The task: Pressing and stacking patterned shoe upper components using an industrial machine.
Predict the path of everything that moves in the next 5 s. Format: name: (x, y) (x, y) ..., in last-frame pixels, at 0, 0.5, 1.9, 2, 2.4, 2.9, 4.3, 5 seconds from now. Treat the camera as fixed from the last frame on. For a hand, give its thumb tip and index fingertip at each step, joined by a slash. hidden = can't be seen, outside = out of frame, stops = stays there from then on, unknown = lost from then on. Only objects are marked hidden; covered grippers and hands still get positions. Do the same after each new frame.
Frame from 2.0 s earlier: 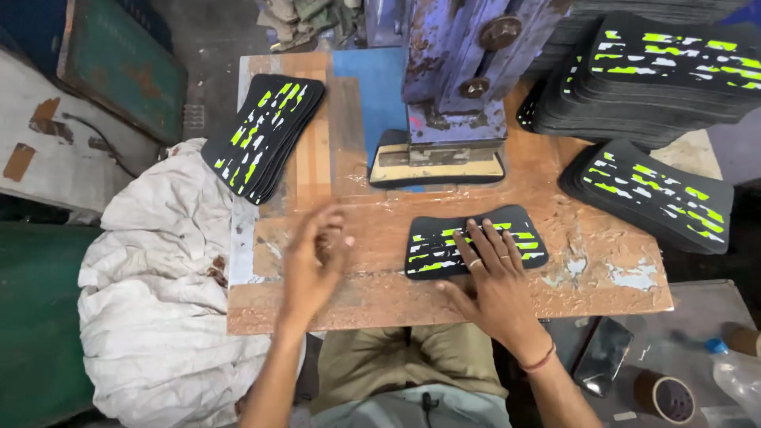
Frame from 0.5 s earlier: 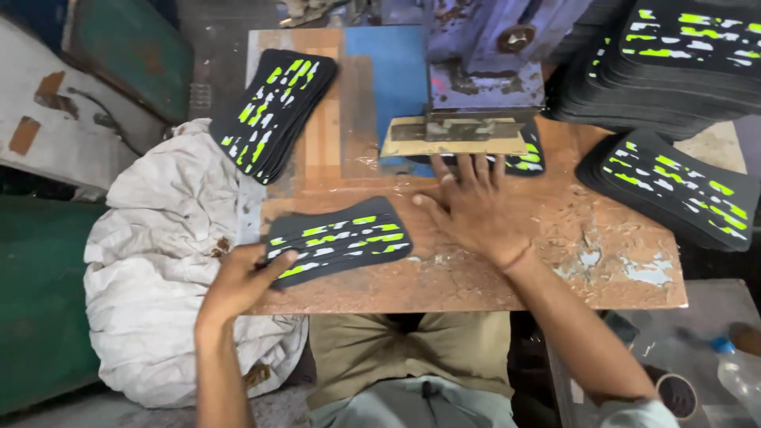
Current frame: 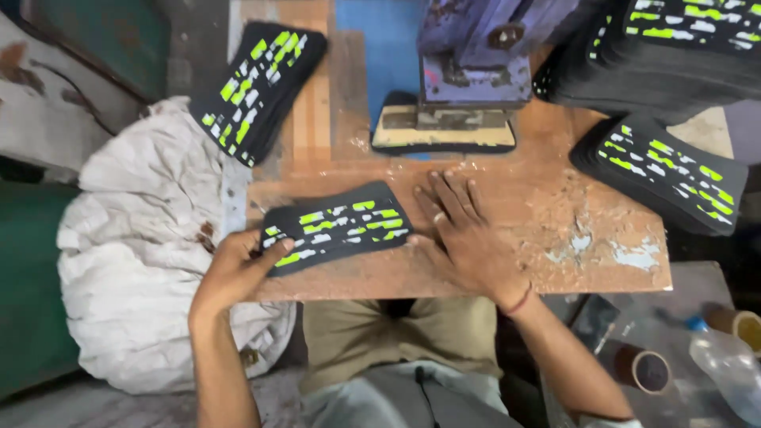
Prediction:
black shoe upper with green and white pattern: (335, 228) (330, 231) (247, 91) stops
black shoe upper with green and white pattern: (442, 137) (442, 137) (442, 137) (450, 134) (385, 183) (340, 241) (333, 237) (335, 235)
black shoe upper with green and white pattern: (668, 170) (668, 170) (484, 216) (486, 217) (495, 223) (476, 140) (444, 133) (444, 133)
left hand: (291, 248)/(291, 253) (282, 245)/(285, 243) (383, 160)/(353, 118) (390, 154)/(371, 112) (330, 223)/(333, 180) (297, 248)/(301, 250) (286, 242)/(294, 243) (252, 218)/(269, 236)
right hand: (415, 243)/(420, 191) (444, 274)/(453, 231) (445, 254)/(462, 208) (445, 253)/(465, 207) (439, 298)/(454, 242) (407, 185)/(434, 138) (396, 242)/(403, 196) (410, 231)/(405, 215)

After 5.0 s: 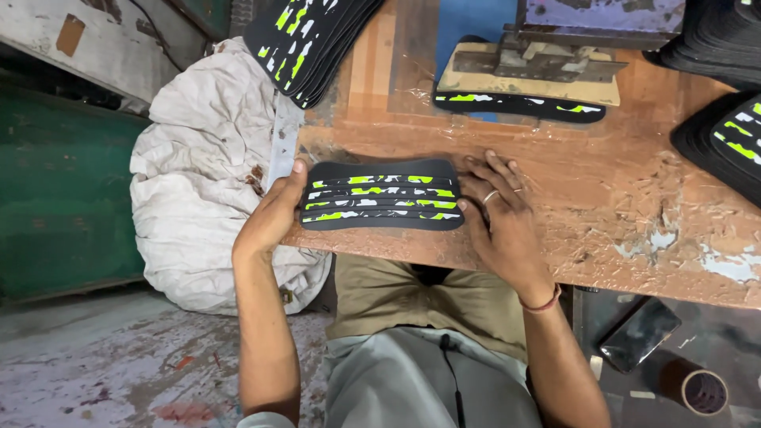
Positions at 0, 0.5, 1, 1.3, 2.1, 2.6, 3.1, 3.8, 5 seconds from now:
black shoe upper with green and white pattern: (380, 195) (381, 195) (382, 198) (381, 194) (333, 129) (333, 129) (332, 129) (314, 65) (330, 10)
left hand: (300, 164)/(314, 186) (320, 179)/(332, 196) (311, 169)/(334, 192) (329, 188)/(338, 186) (284, 148)/(290, 141) (283, 146)/(289, 139) (278, 146)/(288, 135) (263, 92)/(264, 78) (437, 153)/(451, 124)
right hand: (463, 202)/(460, 184) (465, 202)/(461, 181) (462, 201)/(461, 185) (463, 203)/(460, 179) (458, 211)/(458, 184) (457, 210)/(458, 186) (457, 212)/(456, 186) (460, 214)/(461, 189) (600, 138)/(641, 95)

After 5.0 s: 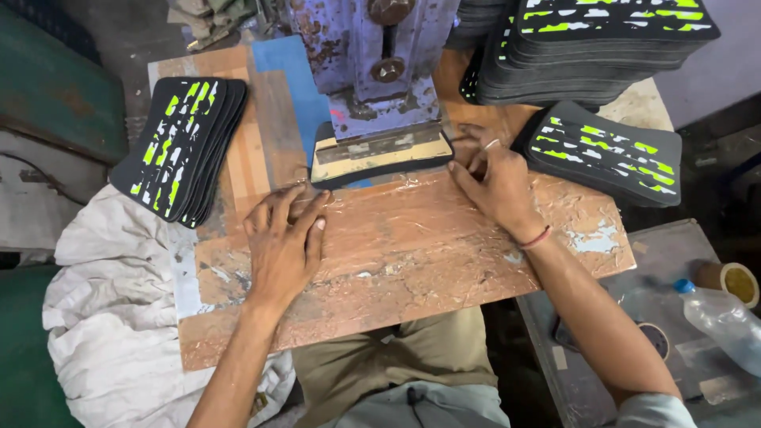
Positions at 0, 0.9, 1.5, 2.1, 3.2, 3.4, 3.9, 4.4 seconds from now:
left hand: (323, 222)/(326, 194) (323, 222)/(323, 191) (323, 220)/(322, 188) (327, 222)/(323, 193) (398, 187)/(399, 184) (397, 194)/(394, 185) (394, 180)/(389, 176) (417, 205)/(402, 190)
right hand: (452, 166)/(464, 127) (450, 165)/(459, 136) (451, 164)/(458, 135) (452, 163)/(461, 133) (462, 166)/(468, 144) stops

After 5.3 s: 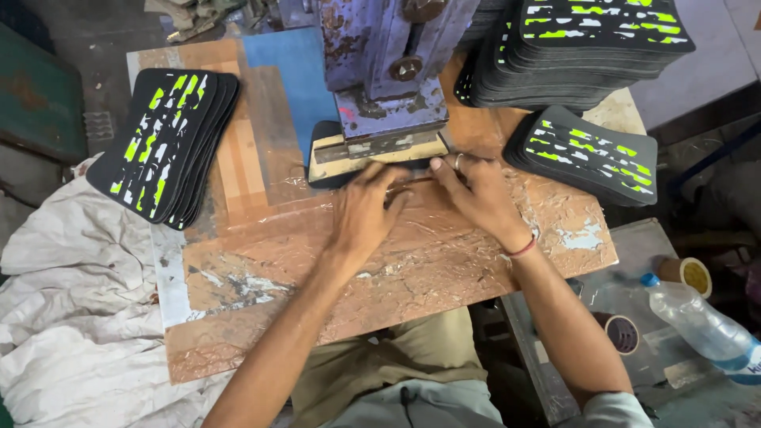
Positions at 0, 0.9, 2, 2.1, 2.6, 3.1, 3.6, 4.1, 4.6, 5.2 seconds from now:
left hand: (408, 196)/(402, 177) (399, 216)/(406, 207) (402, 218)/(409, 210) (403, 219)/(409, 210) (405, 216)/(409, 207) (407, 195)/(403, 187) (398, 178)/(394, 159) (394, 172)/(387, 167) (404, 181)/(389, 179) (422, 238)/(404, 187)
right hand: (434, 164)/(436, 170) (416, 183)/(427, 184) (406, 180)/(415, 175) (409, 182)/(414, 176) (414, 197)/(409, 181) (430, 206)/(421, 161) (416, 175)/(424, 162) (416, 172)/(432, 157) (424, 170)/(441, 169) (420, 205)/(443, 195)

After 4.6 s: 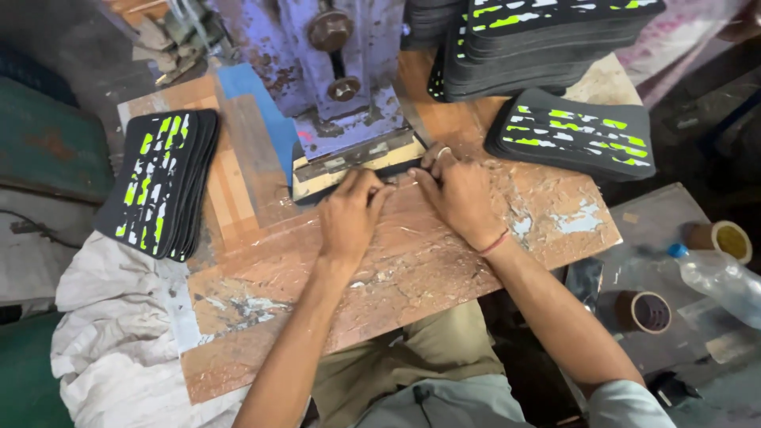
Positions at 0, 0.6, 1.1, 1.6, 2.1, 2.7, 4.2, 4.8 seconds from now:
black shoe upper with green and white pattern: (359, 168) (359, 168) (359, 168) (359, 168) (359, 168) (359, 168) (288, 298) (289, 296)
black shoe upper with green and white pattern: (575, 131) (575, 131) (575, 131) (494, 211) (407, 234) (408, 228) (364, 167) (360, 166)
left hand: (392, 186)/(376, 187) (418, 242)/(393, 193) (317, 290)/(303, 270) (284, 288)/(271, 271) (283, 285)/(269, 268) (312, 194)/(287, 158) (252, 319)/(260, 312) (249, 320)/(255, 312)
right hand: (413, 171)/(431, 168) (412, 208)/(435, 195) (450, 261)/(455, 251) (502, 238)/(486, 213) (386, 281)/(388, 242) (388, 274)/(388, 237) (321, 248)/(319, 189) (373, 276)/(364, 224)

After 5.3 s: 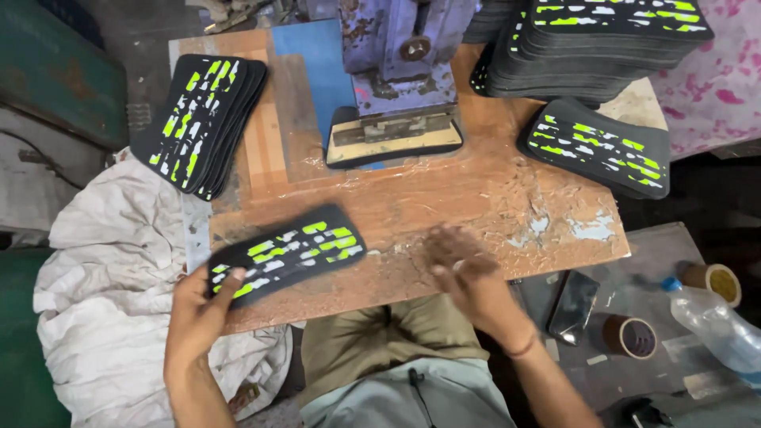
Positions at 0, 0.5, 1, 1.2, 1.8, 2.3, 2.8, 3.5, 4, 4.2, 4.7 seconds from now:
black shoe upper with green and white pattern: (287, 253) (190, 126) (190, 126) (190, 126) (190, 126) (190, 126) (190, 126) (190, 126) hidden hidden hidden
black shoe upper with green and white pattern: (394, 143) (394, 143) (394, 143) (394, 143) (361, 192) (309, 258) (309, 261) (301, 254) (179, 147) (191, 102) (221, 111)
black shoe upper with green and white pattern: (598, 146) (481, 225) (443, 212) (442, 207) (454, 221) (409, 143) (385, 148) (379, 145) stops
short stack of black patterned shoe uppers: (594, 151) (594, 151) (594, 151) (594, 151) (594, 151) (594, 151) (594, 151) (594, 151) (579, 139) (611, 140) (598, 149)
left hand: (242, 271)/(243, 258) (170, 178)/(98, 154) (295, 234)/(277, 205) (307, 202)/(273, 167) (308, 224)/(309, 196) (265, 277)/(264, 284) (265, 276)/(265, 283) (256, 273)/(261, 267) (158, 191)/(126, 172) (159, 124)/(104, 84) (236, 162)/(181, 98)
right hand: (437, 267)/(436, 244) (468, 256)/(468, 225) (411, 254)/(423, 206) (410, 251)/(423, 203) (413, 289)/(422, 234) (365, 202)/(372, 150) (346, 207)/(351, 162) (487, 198)/(506, 167) (564, 177)/(585, 128) (586, 154)/(632, 131) (578, 169)/(610, 143)

